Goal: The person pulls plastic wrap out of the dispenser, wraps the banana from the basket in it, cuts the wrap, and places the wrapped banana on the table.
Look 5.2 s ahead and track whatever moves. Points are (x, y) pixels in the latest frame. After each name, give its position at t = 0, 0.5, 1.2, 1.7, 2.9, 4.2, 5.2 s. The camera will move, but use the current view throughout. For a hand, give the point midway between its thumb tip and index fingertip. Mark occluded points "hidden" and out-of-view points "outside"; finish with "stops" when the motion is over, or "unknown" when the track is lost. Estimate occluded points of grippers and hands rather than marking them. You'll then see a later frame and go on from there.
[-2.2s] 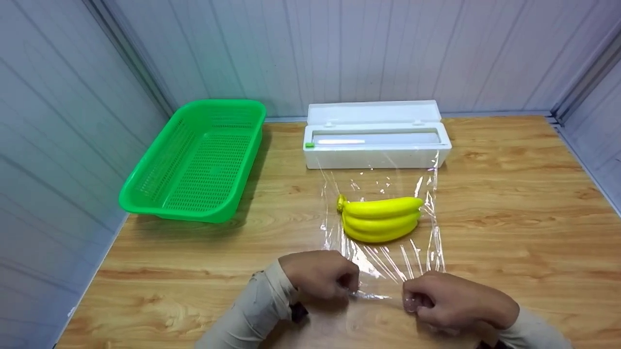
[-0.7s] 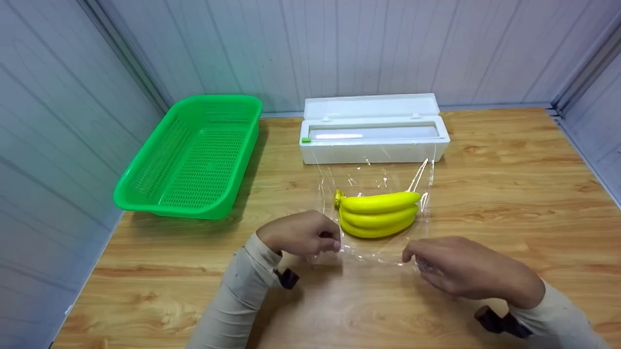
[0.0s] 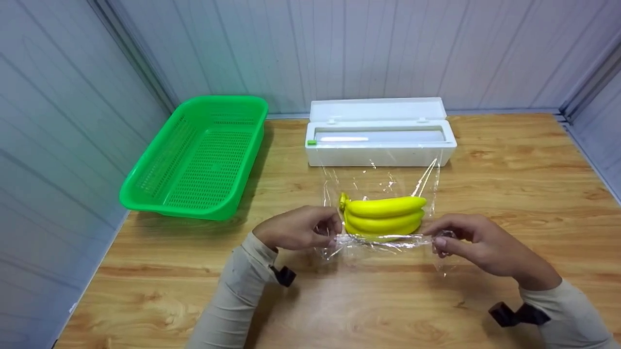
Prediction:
left hand: (334, 238) (334, 220) (338, 202) (340, 187) (328, 191) (324, 181) (387, 205)
right hand: (428, 236) (432, 223) (437, 203) (431, 184) (427, 189) (429, 190) (431, 184)

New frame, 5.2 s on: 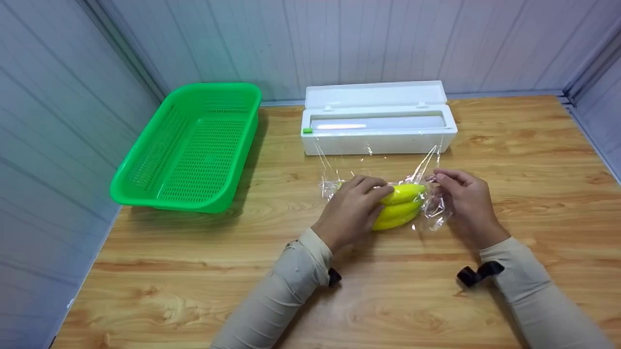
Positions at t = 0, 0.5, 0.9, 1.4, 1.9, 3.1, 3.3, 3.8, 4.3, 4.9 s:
right hand: (431, 172) (434, 173) (430, 180) (432, 179) (420, 189) (428, 200) (430, 205) (429, 197) (422, 192) (422, 192)

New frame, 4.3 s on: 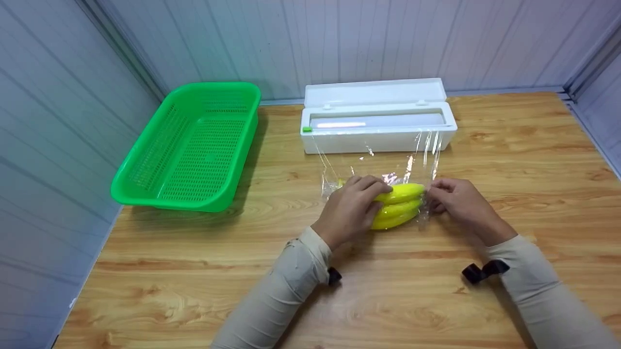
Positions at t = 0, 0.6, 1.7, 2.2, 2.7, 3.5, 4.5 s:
right hand: (422, 190) (421, 190) (415, 214) (413, 218) (415, 208) (413, 199) (413, 198)

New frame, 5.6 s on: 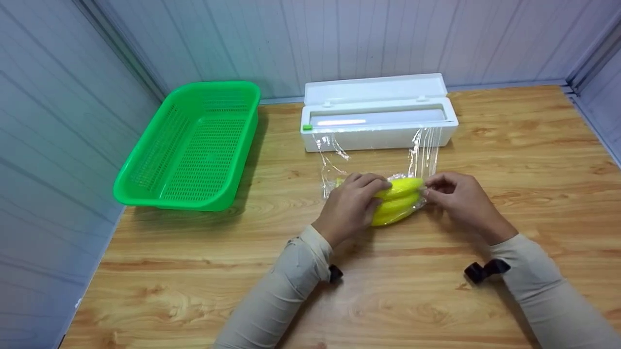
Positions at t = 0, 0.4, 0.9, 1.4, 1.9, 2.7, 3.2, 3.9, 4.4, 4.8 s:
left hand: (382, 192) (383, 191) (384, 189) (383, 189) (383, 186) (359, 182) (340, 198) (341, 194) (341, 185) (344, 187)
right hand: (420, 189) (421, 189) (424, 186) (412, 178) (397, 184) (383, 189) stops

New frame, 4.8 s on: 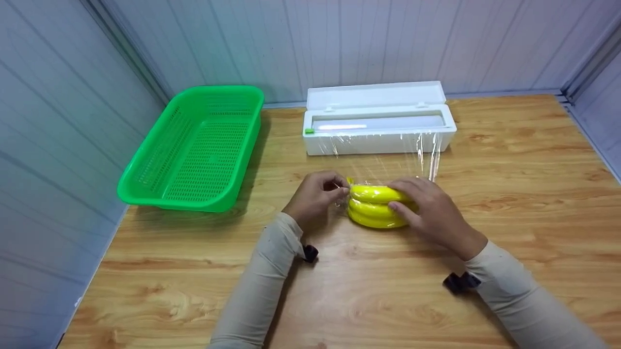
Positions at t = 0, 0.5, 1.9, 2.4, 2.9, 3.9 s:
left hand: (345, 189) (344, 195) (345, 188) (332, 171) (318, 153) (310, 133)
right hand: (387, 194) (387, 194) (387, 195) (387, 191) (391, 181) (388, 149)

